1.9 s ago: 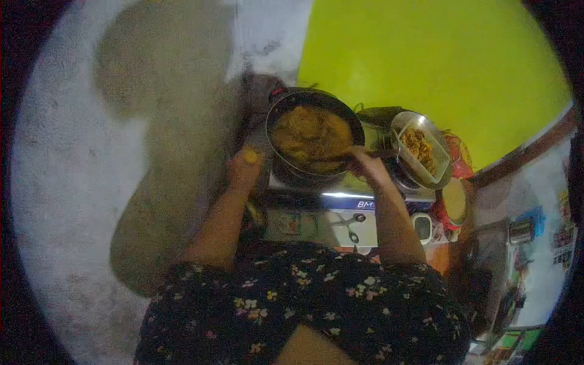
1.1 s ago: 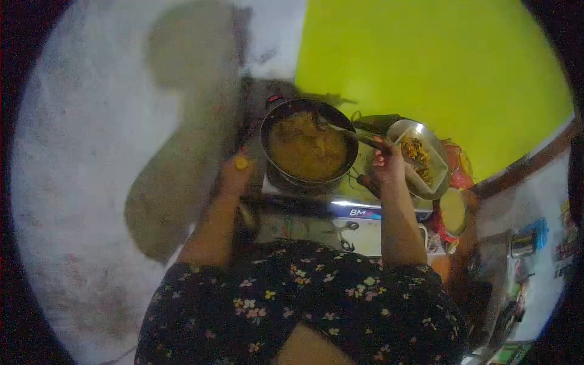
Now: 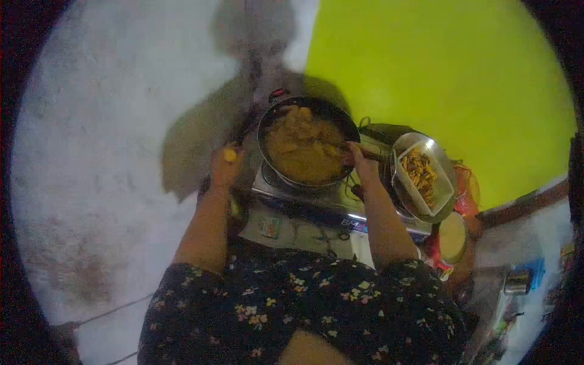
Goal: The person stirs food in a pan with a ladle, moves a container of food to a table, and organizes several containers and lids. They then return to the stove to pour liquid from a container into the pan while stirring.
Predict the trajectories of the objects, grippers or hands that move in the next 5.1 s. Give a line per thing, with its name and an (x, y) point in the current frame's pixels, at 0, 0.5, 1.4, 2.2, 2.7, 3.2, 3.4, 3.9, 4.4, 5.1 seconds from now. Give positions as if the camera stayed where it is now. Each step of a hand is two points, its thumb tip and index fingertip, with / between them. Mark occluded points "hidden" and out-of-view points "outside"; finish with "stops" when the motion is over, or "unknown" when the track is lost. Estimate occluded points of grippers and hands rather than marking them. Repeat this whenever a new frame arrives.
metal ladle with dark wooden handle: (349, 149) (349, 155) (360, 163) (359, 169) (353, 162) (359, 147) (363, 152) (357, 146) (345, 145) (329, 148)
right hand: (351, 146)/(349, 145) (355, 162)/(350, 157) (363, 175)/(361, 161) (361, 182)/(360, 167) (357, 171)/(355, 161) (356, 151)/(355, 147) (362, 151)/(362, 153) (358, 150)/(356, 147) (345, 153)/(343, 143) (329, 156)/(329, 148)

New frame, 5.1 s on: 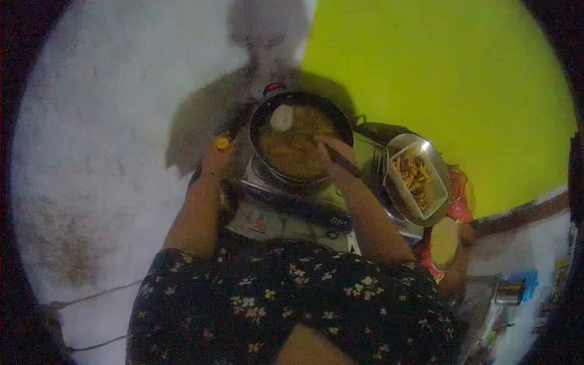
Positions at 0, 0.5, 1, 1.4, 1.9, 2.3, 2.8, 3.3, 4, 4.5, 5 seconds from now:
metal ladle with dark wooden handle: (318, 142) (335, 143) (336, 147) (347, 137) (325, 139) (345, 130) (343, 149) (344, 151) (351, 128) (347, 147) (347, 137)
right hand: (318, 151)/(319, 143) (332, 151)/(336, 143) (335, 148)/(334, 149) (351, 146)/(346, 132) (330, 152)/(325, 137) (348, 132)/(347, 129) (351, 145)/(347, 146) (351, 146)/(346, 147) (354, 126)/(353, 130) (354, 142)/(351, 145) (353, 131)/(347, 132)

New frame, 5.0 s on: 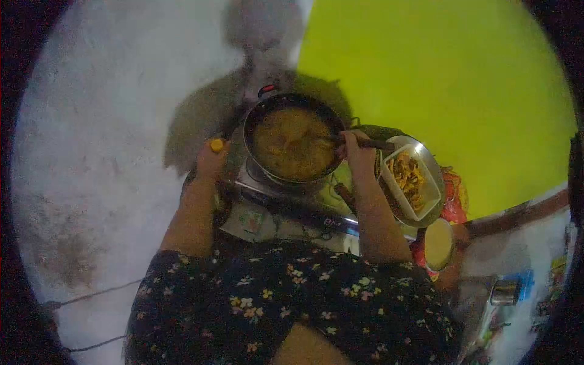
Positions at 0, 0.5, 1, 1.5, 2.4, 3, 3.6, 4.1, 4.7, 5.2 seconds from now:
metal ladle with dark wooden handle: (340, 139) (339, 146) (337, 158) (335, 155) (333, 161) (353, 161) (356, 151) (349, 158) (349, 154) (344, 149)
right hand: (347, 132)/(341, 134) (346, 141)/(345, 141) (350, 149)/(343, 154) (341, 150)/(340, 152) (347, 154)/(341, 158) (368, 157)/(362, 161) (364, 153)/(365, 152) (359, 156)/(356, 159) (358, 151)/(357, 154) (355, 145)/(351, 148)

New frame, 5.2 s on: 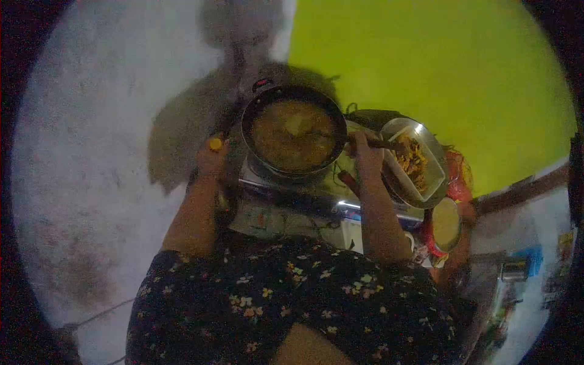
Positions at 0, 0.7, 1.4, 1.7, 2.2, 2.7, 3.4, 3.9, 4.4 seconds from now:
metal ladle with dark wooden handle: (345, 138) (330, 141) (325, 155) (318, 149) (315, 141) (304, 156) (317, 156) (344, 138) (331, 139)
right hand: (356, 133)/(352, 137) (341, 135)/(337, 140) (342, 152)/(338, 153) (336, 147)/(335, 148) (322, 137)/(322, 140) (327, 148)/(325, 151) (336, 151)/(334, 153) (348, 144)/(349, 144) (334, 146)/(334, 133)

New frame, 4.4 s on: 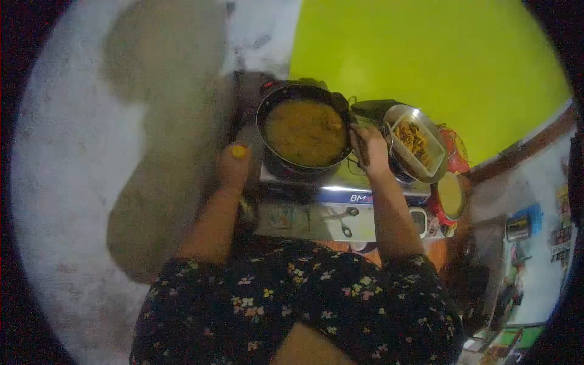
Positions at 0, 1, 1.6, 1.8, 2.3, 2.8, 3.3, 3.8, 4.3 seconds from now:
metal ladle with dark wooden handle: (352, 131) (333, 138) (327, 139) (340, 140) (324, 149) (348, 132) (349, 128) (352, 122) (352, 142)
right hand: (356, 138)/(354, 125) (334, 142)/(335, 137) (337, 163)/(328, 146) (344, 143)/(341, 138) (328, 151)/(328, 149) (351, 134)/(350, 130) (358, 126)/(354, 125) (356, 128)/(354, 123) (357, 144)/(359, 141)

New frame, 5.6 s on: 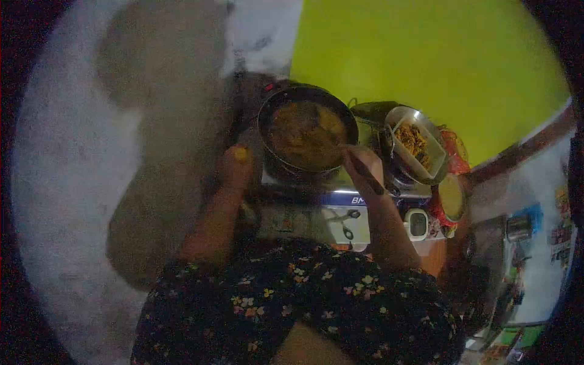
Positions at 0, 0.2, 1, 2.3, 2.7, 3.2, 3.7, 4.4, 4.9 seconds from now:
metal ladle with dark wooden handle: (341, 148) (323, 167) (333, 148) (331, 147) (332, 134) (357, 127) (355, 144) (352, 132) (348, 127)
right hand: (346, 155)/(345, 151) (323, 166)/(322, 163) (337, 155)/(337, 155) (331, 141)/(325, 144) (359, 136)/(350, 136) (386, 131)/(374, 132) (353, 149)/(354, 135) (353, 138)/(353, 132) (348, 134)/(344, 127)

